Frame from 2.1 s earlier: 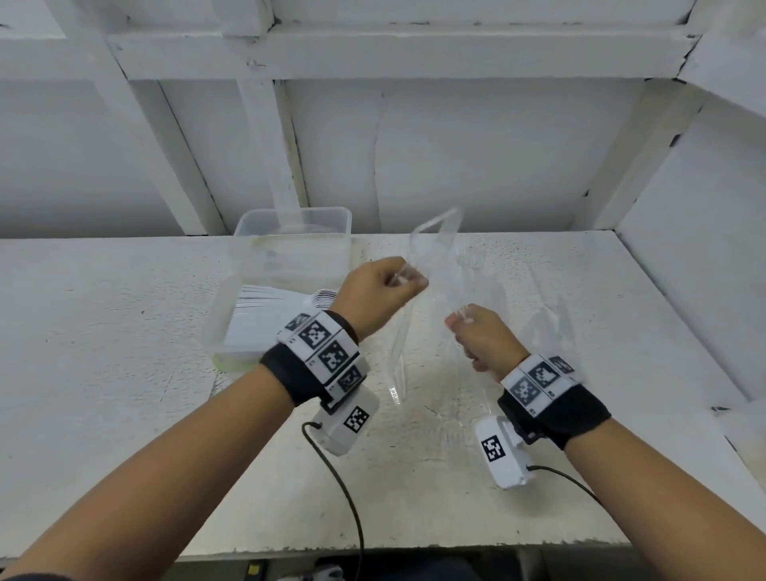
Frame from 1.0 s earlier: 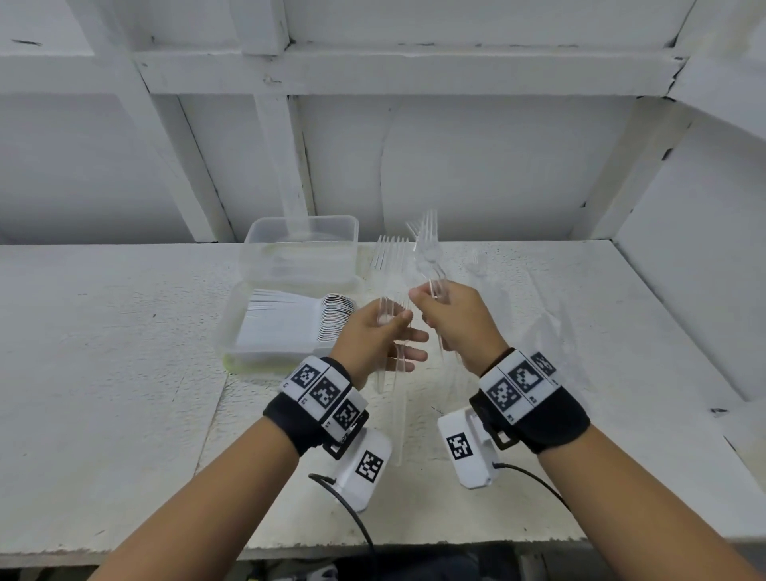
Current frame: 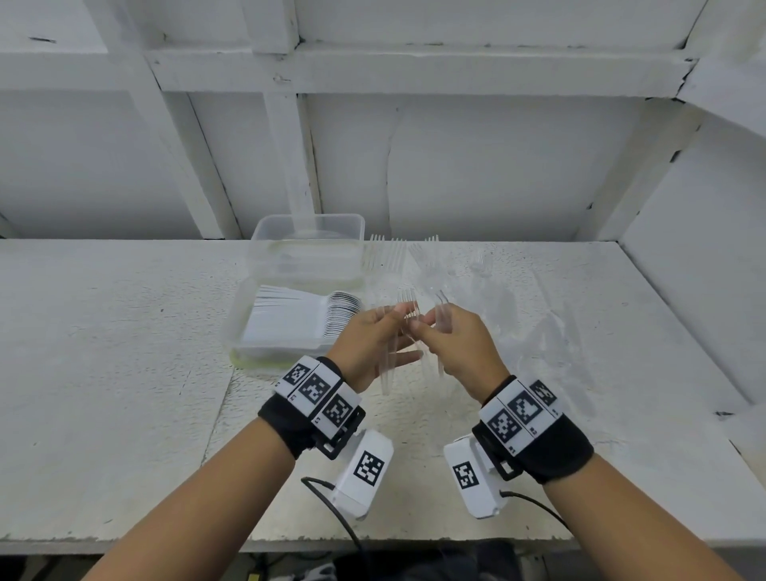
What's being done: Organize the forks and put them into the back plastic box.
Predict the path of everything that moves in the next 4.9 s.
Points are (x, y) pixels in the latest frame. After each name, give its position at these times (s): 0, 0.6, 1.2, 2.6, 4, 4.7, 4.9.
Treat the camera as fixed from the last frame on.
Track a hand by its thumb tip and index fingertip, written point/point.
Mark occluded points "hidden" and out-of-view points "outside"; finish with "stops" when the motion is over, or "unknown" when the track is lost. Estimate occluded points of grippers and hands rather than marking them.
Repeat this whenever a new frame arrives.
bunch of clear plastic forks: (405, 305) (424, 299) (422, 295) (397, 296) (389, 310) (392, 308) (393, 319)
left hand: (406, 303)/(423, 308) (416, 320)/(434, 331) (404, 307)/(422, 324) (402, 297)/(419, 303) (395, 298)/(408, 301) (393, 306)/(409, 312) (395, 305)/(416, 311)
right hand: (409, 316)/(422, 327) (418, 282)/(422, 288) (421, 278)/(421, 288) (415, 289)/(409, 277) (403, 310)/(393, 305) (410, 275)/(410, 280) (399, 273)/(404, 276)

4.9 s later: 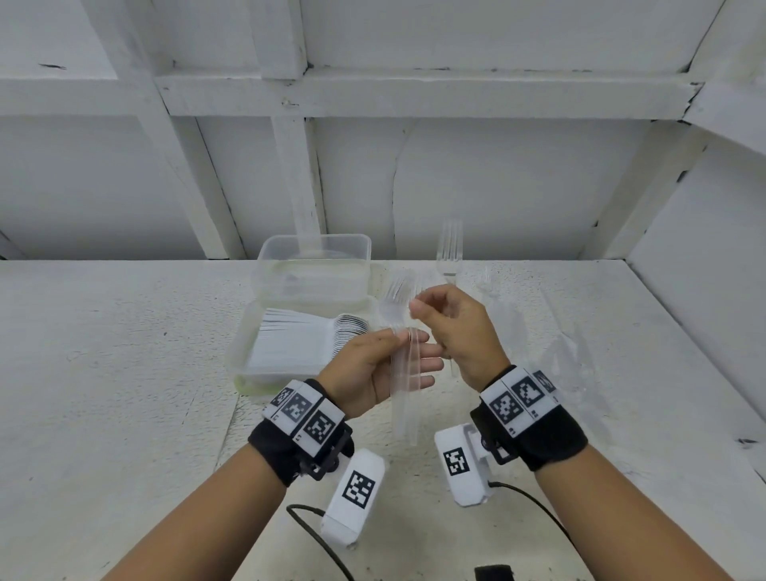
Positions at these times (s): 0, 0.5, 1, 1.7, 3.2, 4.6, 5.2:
bunch of clear plastic forks: (406, 347) (406, 352) (403, 343) (389, 326) (321, 223) (301, 276) (317, 277)
left hand: (408, 332)/(429, 339) (427, 347)/(434, 357) (407, 324)/(424, 325) (401, 322)/(417, 318) (257, 226)/(262, 238) (257, 268)/(261, 270) (287, 216)/(290, 217)
right hand: (411, 299)/(416, 302) (412, 305)/(429, 297) (419, 327)/(411, 321) (397, 354)/(396, 308) (349, 225)/(347, 225) (321, 265)/(319, 269) (368, 248)/(359, 251)

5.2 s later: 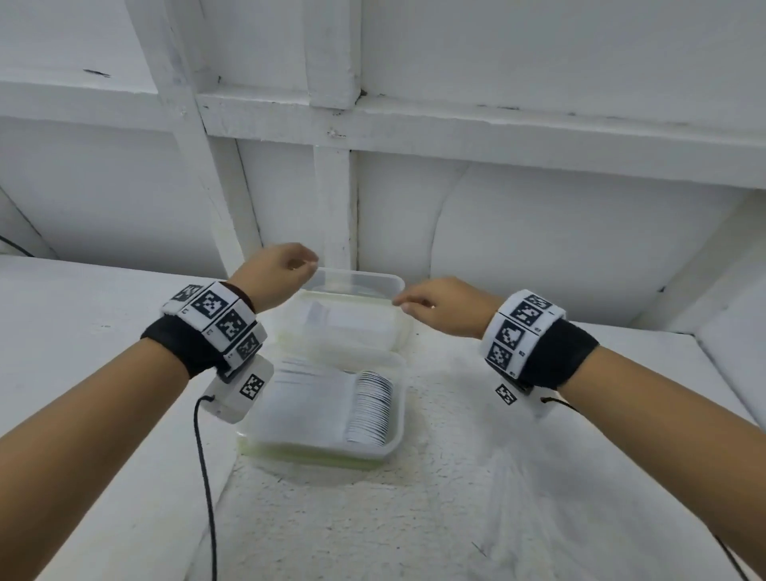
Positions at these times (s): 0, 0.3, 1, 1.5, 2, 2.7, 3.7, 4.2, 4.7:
bunch of clear plastic forks: hidden hidden hidden hidden hidden (441, 454) (367, 515) (480, 421) (476, 432)
left hand: (318, 262)/(322, 261) (469, 404)/(467, 407) (426, 498)/(411, 473) (399, 469)/(396, 489) (503, 484)/(480, 491) (453, 473)/(457, 482) (404, 486)/(409, 500) (496, 438)/(461, 431) (472, 452)/(469, 473)
right hand: (405, 307)/(394, 305) (503, 420)/(484, 413) (508, 446)/(490, 433) (488, 429)/(475, 420) (642, 451)/(642, 447) (558, 467)/(539, 477) (520, 445)/(510, 457) (593, 459)/(575, 465) (567, 447)/(545, 453)

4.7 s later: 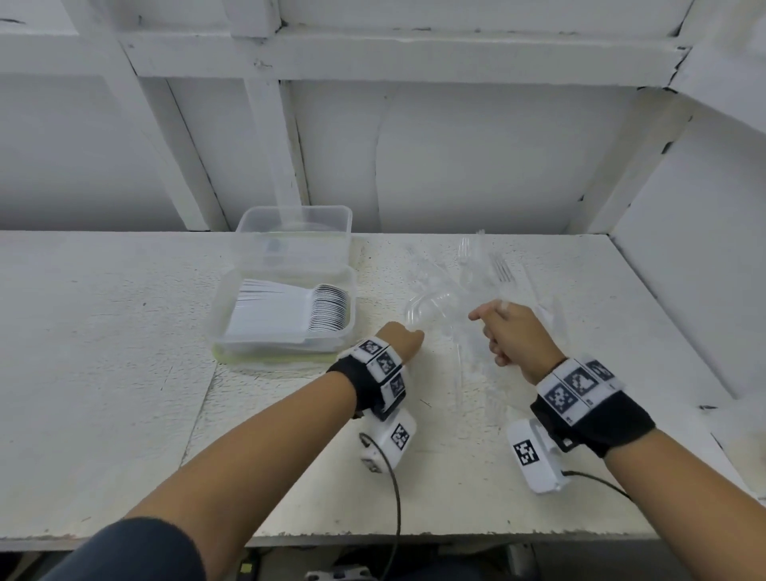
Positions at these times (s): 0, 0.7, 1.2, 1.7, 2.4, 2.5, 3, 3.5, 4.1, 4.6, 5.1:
bunch of clear plastic forks: (415, 316) (341, 325) (400, 280) (404, 298) (402, 294) (402, 295) (381, 299) (381, 322) (381, 314) (378, 333) (379, 333)
left hand: (415, 334)/(411, 346) (347, 327)/(354, 341) (395, 302)/(404, 310) (391, 318)/(410, 319) (388, 293)/(404, 330) (395, 301)/(403, 331) (386, 292)/(406, 303) (389, 304)/(408, 314) (383, 296)/(400, 302) (387, 309)/(396, 321) (388, 322)/(406, 331)
right hand: (482, 308)/(466, 316) (416, 300)/(427, 301) (399, 284)/(419, 297) (409, 277)/(417, 274) (394, 286)/(411, 266) (399, 277)/(417, 260) (394, 292)/(389, 285) (400, 287)/(393, 282) (392, 309)/(373, 296) (397, 289)/(394, 287) (384, 300)/(385, 305)

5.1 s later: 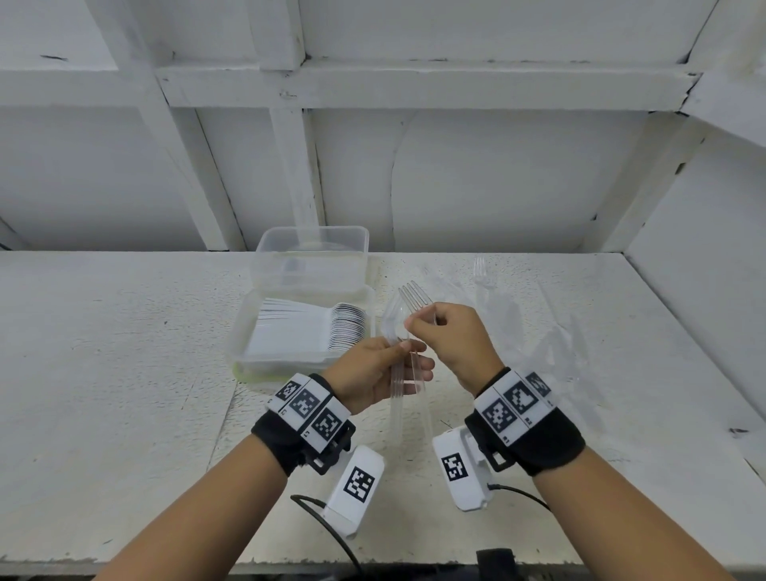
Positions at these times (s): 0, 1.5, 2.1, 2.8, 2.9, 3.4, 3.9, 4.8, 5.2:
bunch of clear plastic forks: (402, 353) (379, 337) (335, 275) (301, 235) (297, 241) (302, 260) (302, 262) (317, 264) (317, 264)
left hand: (411, 342)/(428, 351) (379, 312)/(391, 313) (353, 272)/(371, 280) (252, 255)/(243, 253) (256, 259)/(251, 261) (256, 260)/(259, 265) (256, 259)/(258, 262) (420, 276)/(428, 283) (485, 350)/(471, 325)
right hand: (407, 320)/(408, 325) (399, 311)/(393, 307) (358, 294)/(358, 277) (328, 237)/(329, 235) (329, 239)/(327, 237) (328, 250)/(327, 254) (338, 256)/(320, 251) (456, 293)/(440, 293) (529, 363)/(512, 358)

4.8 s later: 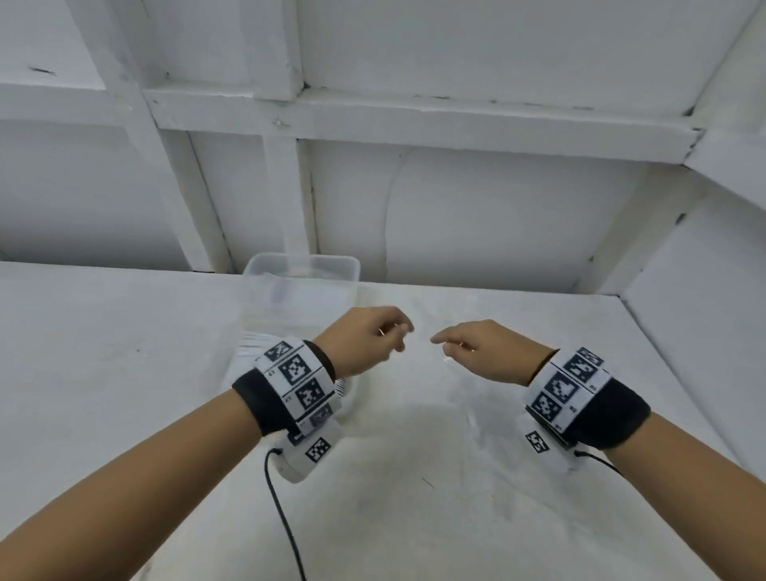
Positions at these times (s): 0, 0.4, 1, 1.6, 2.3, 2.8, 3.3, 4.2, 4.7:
clear plastic forks: hidden hidden hidden hidden (409, 417) (399, 392) (394, 374) (383, 336) (438, 346)
clear plastic forks: hidden hidden hidden hidden (478, 428) (469, 476) (542, 402) (509, 372) (553, 344)
left hand: (408, 328)/(417, 334) (474, 403)/(462, 373) (443, 417)/(437, 410) (481, 436)/(472, 413) (400, 398)/(384, 400) (411, 397)/(400, 397) (460, 398)/(443, 397) (394, 323)/(396, 340) (458, 365)/(444, 378)
right hand: (446, 345)/(430, 340) (520, 422)/(502, 413) (514, 403)/(499, 398) (523, 411)/(508, 405) (470, 427)/(463, 431) (449, 439)/(451, 443) (527, 408)/(527, 395) (497, 365)/(503, 379) (528, 346)/(520, 358)

